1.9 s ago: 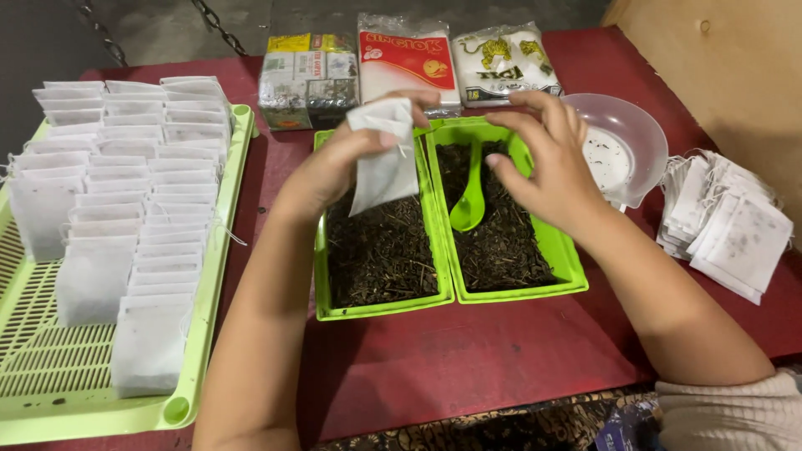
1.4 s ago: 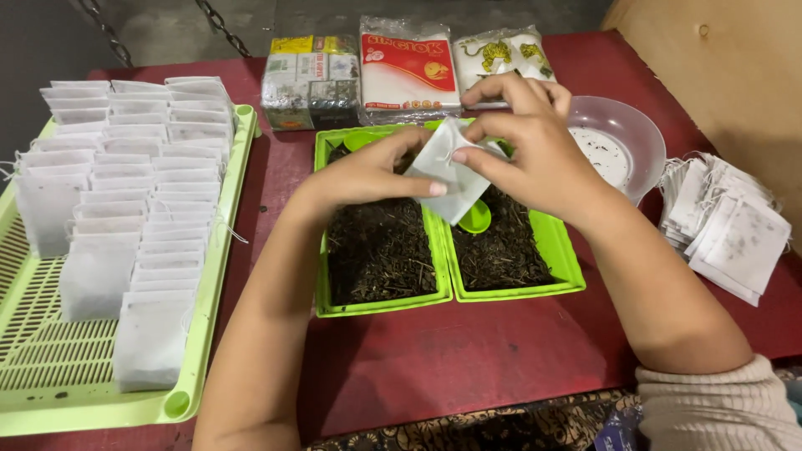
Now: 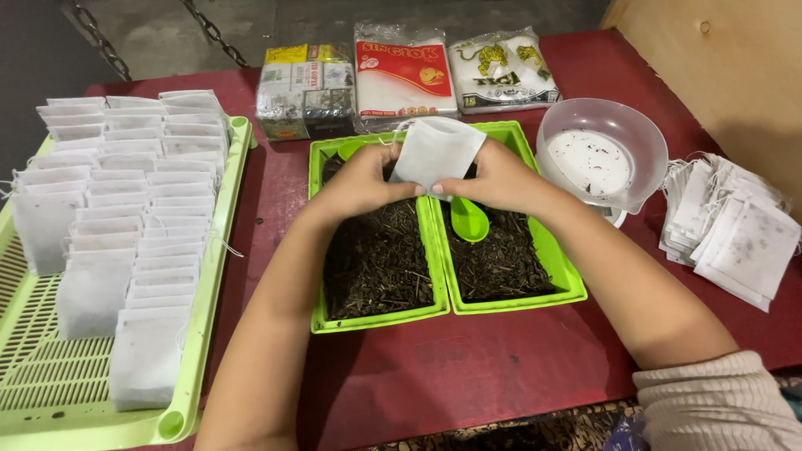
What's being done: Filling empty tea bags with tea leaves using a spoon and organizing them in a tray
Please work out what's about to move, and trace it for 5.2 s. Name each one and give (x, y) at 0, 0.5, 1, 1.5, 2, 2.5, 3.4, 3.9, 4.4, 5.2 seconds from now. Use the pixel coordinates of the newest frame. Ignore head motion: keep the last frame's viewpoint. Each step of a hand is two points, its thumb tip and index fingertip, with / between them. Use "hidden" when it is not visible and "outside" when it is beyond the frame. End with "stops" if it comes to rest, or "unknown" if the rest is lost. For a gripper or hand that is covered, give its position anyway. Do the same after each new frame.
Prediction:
white filled tea bag: (437, 154) (426, 151) (421, 154) (421, 173) (423, 157) (422, 160) (422, 140) (455, 98) (478, 83) (505, 77)
left hand: (422, 196)/(427, 169) (424, 190)/(428, 166) (424, 193)/(428, 158) (422, 185)/(422, 171) (426, 199)/(431, 147) (423, 193)/(424, 137) (430, 189)/(425, 150) (365, 114)/(367, 115) (340, 115)/(342, 109) (348, 116)/(348, 111)
right hand: (439, 190)/(434, 161) (431, 191)/(430, 161) (437, 180)/(434, 163) (437, 175)/(439, 164) (433, 179)/(444, 169) (435, 192)/(441, 167) (438, 180)/(446, 165) (460, 143)/(461, 124) (473, 125)/(473, 116) (490, 120)/(489, 108)

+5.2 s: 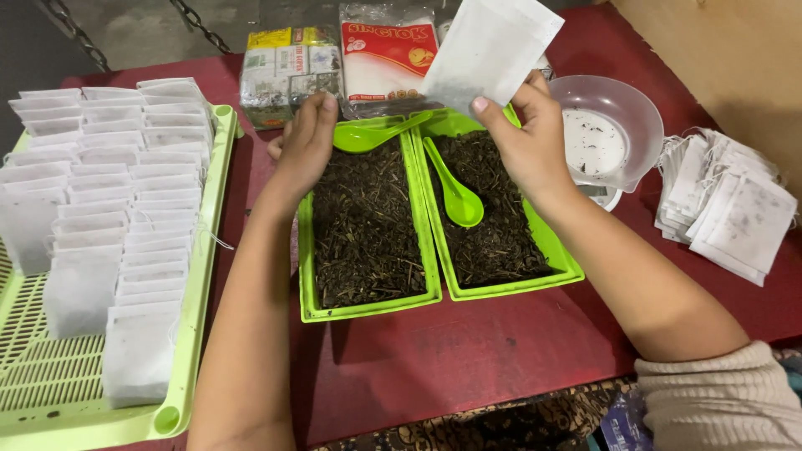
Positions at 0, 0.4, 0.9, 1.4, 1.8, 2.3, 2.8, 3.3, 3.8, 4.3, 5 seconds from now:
white filled tea bag: (491, 53) (462, 75) (447, 90) (419, 127) (412, 134) (413, 160) (411, 163) (407, 164) (416, 144) (418, 147) (584, 104)
left hand: (329, 100)/(331, 95) (334, 104)/(327, 90) (353, 105)/(346, 91) (383, 138)/(369, 137) (377, 139)/(364, 128) (374, 125)/(370, 123) (396, 159)/(390, 121) (394, 149)/(393, 142) (394, 160)/(406, 108) (407, 165)/(416, 102) (351, 124)/(347, 84)
right hand: (477, 99)/(476, 87) (457, 123)/(459, 111) (449, 137)/(451, 124) (435, 166)/(431, 147) (440, 158)/(439, 153) (441, 166)/(437, 148) (443, 156)/(450, 155) (439, 171)/(450, 160) (442, 162)/(441, 154) (445, 156)/(443, 135) (615, 107)/(615, 109)

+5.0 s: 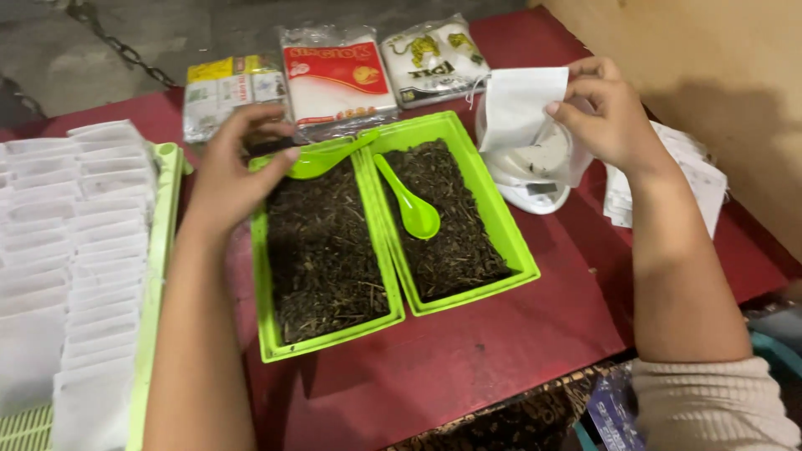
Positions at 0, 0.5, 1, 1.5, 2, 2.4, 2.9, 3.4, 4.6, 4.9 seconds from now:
white filled tea bag: (521, 108) (537, 120) (534, 126) (534, 126) (534, 126) (534, 126) (534, 129) (483, 82) outside outside
left hand: (294, 153)/(284, 114) (306, 175)/(299, 142) (301, 171)/(292, 138) (302, 170)/(294, 137) (302, 171)/(298, 139) (300, 169)/(295, 141) (289, 163)/(283, 137) (345, 162)/(335, 108) outside outside
right hand: (550, 109)/(551, 110) (563, 117)/(568, 122) (593, 82)/(595, 86) (614, 82)/(608, 84) (598, 85)/(593, 83) (567, 98)/(565, 84) (538, 104)/(538, 104) (516, 63)/(516, 60) outside/(20, 364) (47, 347)/(62, 345)

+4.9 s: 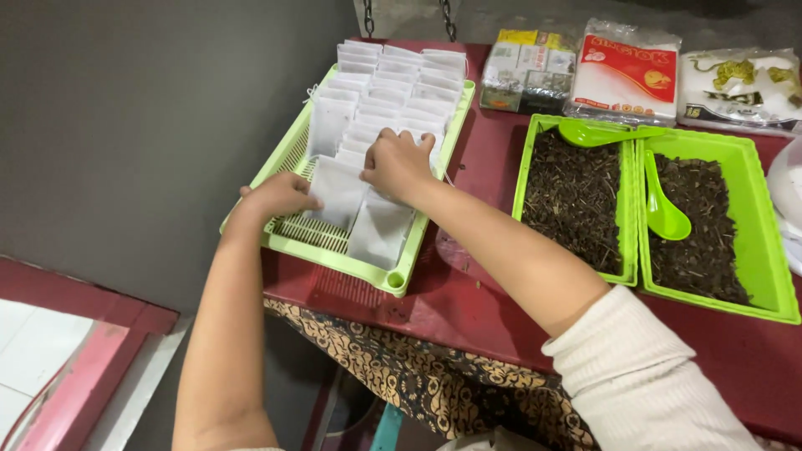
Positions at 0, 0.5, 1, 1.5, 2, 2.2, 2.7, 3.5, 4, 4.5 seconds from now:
white filled tea bag: (336, 192) (342, 191) (345, 185) (354, 187) stops
white empty tea bag: outside outside outside outside outside outside outside outside (708, 165) (680, 152)
left hand: (319, 204)/(313, 204) (337, 219)/(315, 192) (342, 215)/(322, 182) (342, 193)/(332, 143) (634, 203)/(624, 145) (729, 245)/(722, 177) (800, 270)/outside (784, 202)/(782, 163) (680, 158)/(663, 156) (657, 157)/(650, 145)
right hand: (367, 173)/(373, 177) (377, 173)/(377, 154) (477, 171)/(479, 149) (655, 189)/(662, 166) outside outside outside (796, 218)/outside (705, 169)/(715, 152) (688, 164)/(685, 157)

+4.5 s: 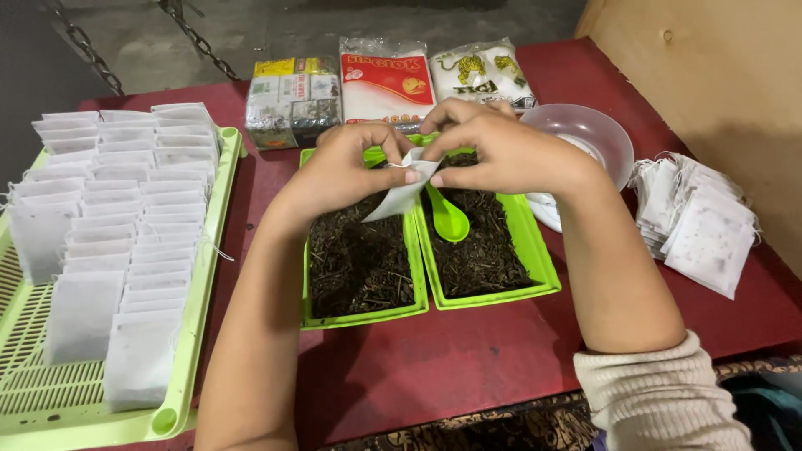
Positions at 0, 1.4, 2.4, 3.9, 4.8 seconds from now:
white empty tea bag: (405, 187) (433, 194) (425, 187) (438, 190) (427, 148)
left hand: (412, 180)/(402, 171) (428, 203)/(408, 191) (412, 173)/(413, 165) (418, 188)/(403, 177) (413, 174)/(405, 82)
right hand: (435, 184)/(434, 175) (440, 187)/(444, 186) (451, 179)/(451, 177) (438, 170)/(439, 175) (432, 156)/(454, 157)

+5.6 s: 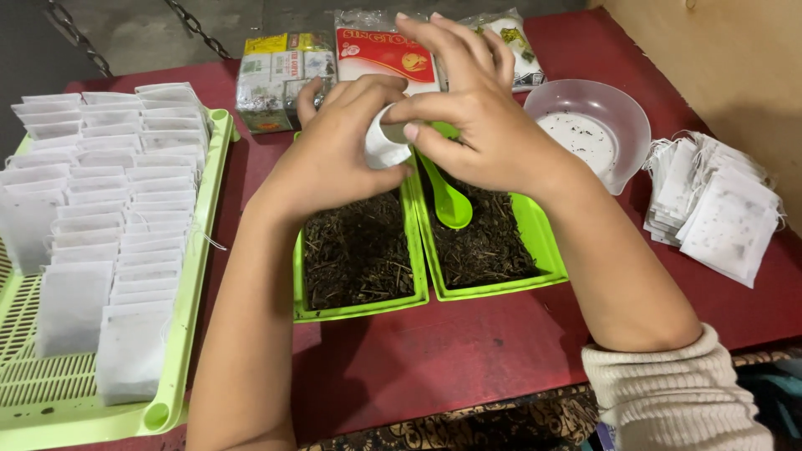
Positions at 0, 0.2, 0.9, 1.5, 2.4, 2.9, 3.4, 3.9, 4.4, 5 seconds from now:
white empty tea bag: (387, 140) (394, 148) (371, 129) (336, 130) (353, 134) (372, 143) (375, 148) (382, 160) (389, 170) (390, 177)
green plastic spoon: (446, 195) (446, 195) (446, 195) (446, 195) (457, 187) (484, 191) (507, 217) (484, 207) (475, 185) (449, 123)
left hand: (405, 171)/(405, 120) (410, 189)/(414, 112) (383, 158)/(390, 120) (354, 131)/(358, 85) (372, 145)/(375, 95) (389, 160)/(397, 109) (391, 168)/(399, 114) (396, 186)/(405, 140) (404, 198)/(416, 150) (404, 204)/(419, 157)
right hand: (409, 127)/(387, 131) (398, 133)/(401, 133) (426, 108)/(397, 108) (441, 165)/(434, 153) (475, 163)/(462, 165) (501, 182)/(497, 173) (497, 210)/(500, 203) (491, 185)/(487, 182) (500, 151)/(495, 152) (512, 76)/(504, 78)

